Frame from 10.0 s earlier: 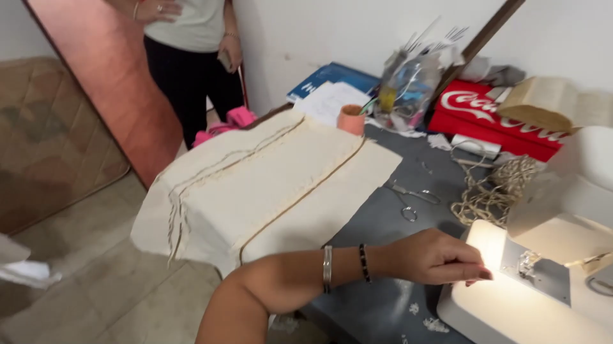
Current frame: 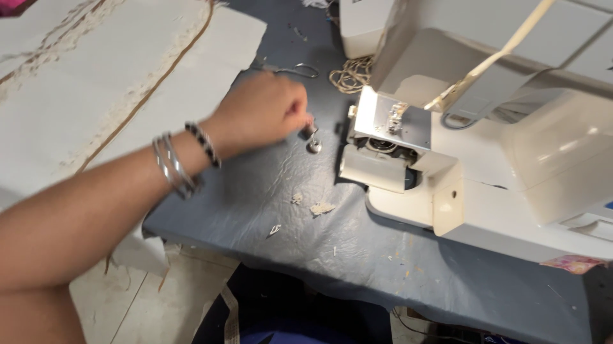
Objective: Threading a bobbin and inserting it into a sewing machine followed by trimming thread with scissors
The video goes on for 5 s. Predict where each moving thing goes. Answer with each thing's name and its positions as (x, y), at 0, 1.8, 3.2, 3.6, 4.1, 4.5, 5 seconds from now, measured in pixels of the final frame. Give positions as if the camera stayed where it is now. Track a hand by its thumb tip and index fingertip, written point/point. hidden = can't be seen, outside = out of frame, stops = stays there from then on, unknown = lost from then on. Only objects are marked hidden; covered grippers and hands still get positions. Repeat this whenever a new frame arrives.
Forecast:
small metal bobbin with yellowish thread: (308, 129) hidden hidden (365, 128) (360, 174) (355, 218) (348, 281)
left hand: (313, 116)/(294, 120) (377, 122)/(378, 124) (364, 136)/(368, 115) (363, 137)/(363, 114) (365, 146)/(374, 131) (366, 144)/(376, 127) (345, 289)/(357, 265)

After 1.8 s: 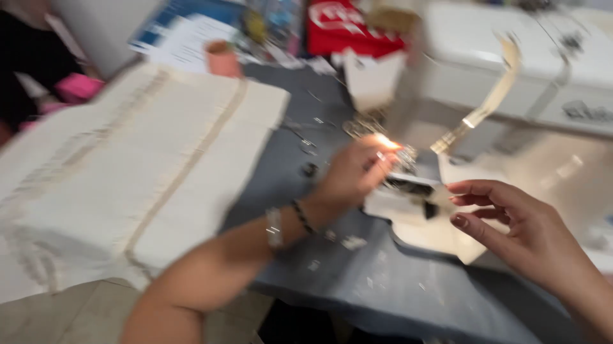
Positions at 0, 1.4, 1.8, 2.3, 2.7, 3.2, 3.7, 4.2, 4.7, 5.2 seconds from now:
small metal bobbin with yellowish thread: hidden hidden (381, 165) (383, 203) (384, 239) (387, 294) (395, 329) (395, 335) (401, 335) (414, 341)
left hand: (391, 159)/(391, 161) (381, 172)/(383, 154) (381, 173)/(379, 154) (383, 180)/(389, 167) (385, 177)/(392, 163) (385, 300)/(392, 279) (394, 335)/(398, 320) (392, 342)/(397, 325) outside/(402, 324) outside/(417, 330)
right hand: (454, 213)/(445, 187) (447, 204)/(441, 199) (412, 162)/(431, 159) (445, 190)/(437, 191) (461, 237)/(439, 229) (454, 287)/(433, 265) outside outside outside (428, 324)/(424, 313)

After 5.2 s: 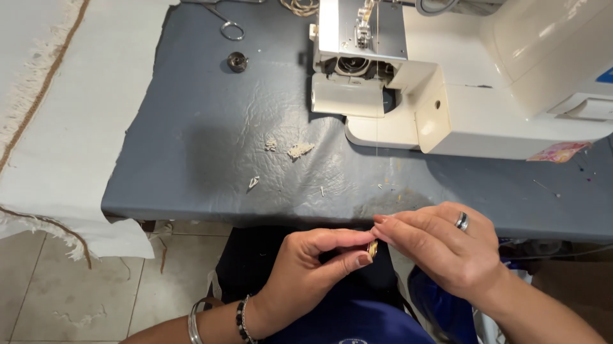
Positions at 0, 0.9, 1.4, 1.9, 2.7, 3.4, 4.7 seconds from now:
small metal bobbin with yellowish thread: (372, 248) (373, 243) (374, 248) (374, 247) (355, 240) (346, 227) (349, 210)
left hand: (368, 259)/(374, 237) (368, 253)/(371, 235) (370, 253)/(365, 226) (368, 251)/(359, 226) (357, 244)/(340, 219) (338, 240)/(341, 214) (336, 230)/(343, 186)
right hand: (386, 232)/(381, 222) (379, 256)/(389, 250) (371, 263)/(381, 238) (369, 250)/(377, 235) (357, 255)/(370, 227) (349, 237)/(356, 219) unknown

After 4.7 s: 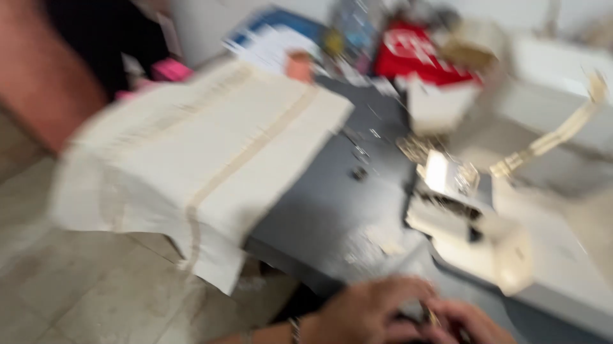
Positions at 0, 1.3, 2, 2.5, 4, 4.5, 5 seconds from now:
small metal bobbin with yellowish thread: (431, 316) (457, 306) (443, 336) (449, 310) hidden hidden hidden
left hand: (416, 329)/(430, 294) (450, 316)/(435, 269) outside/(443, 325) (448, 330)/(434, 289) outside/(476, 338) outside/(431, 309) (446, 333)/(438, 308)

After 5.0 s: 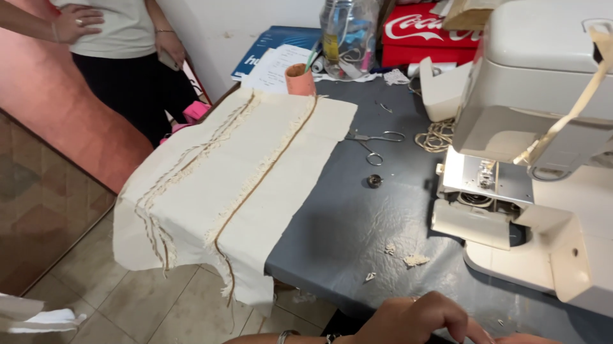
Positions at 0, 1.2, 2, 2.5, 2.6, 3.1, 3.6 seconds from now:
left hand: outside/(453, 328) outside outside outside/(530, 337) outside (479, 294)/(477, 292) (492, 316)/(473, 320)

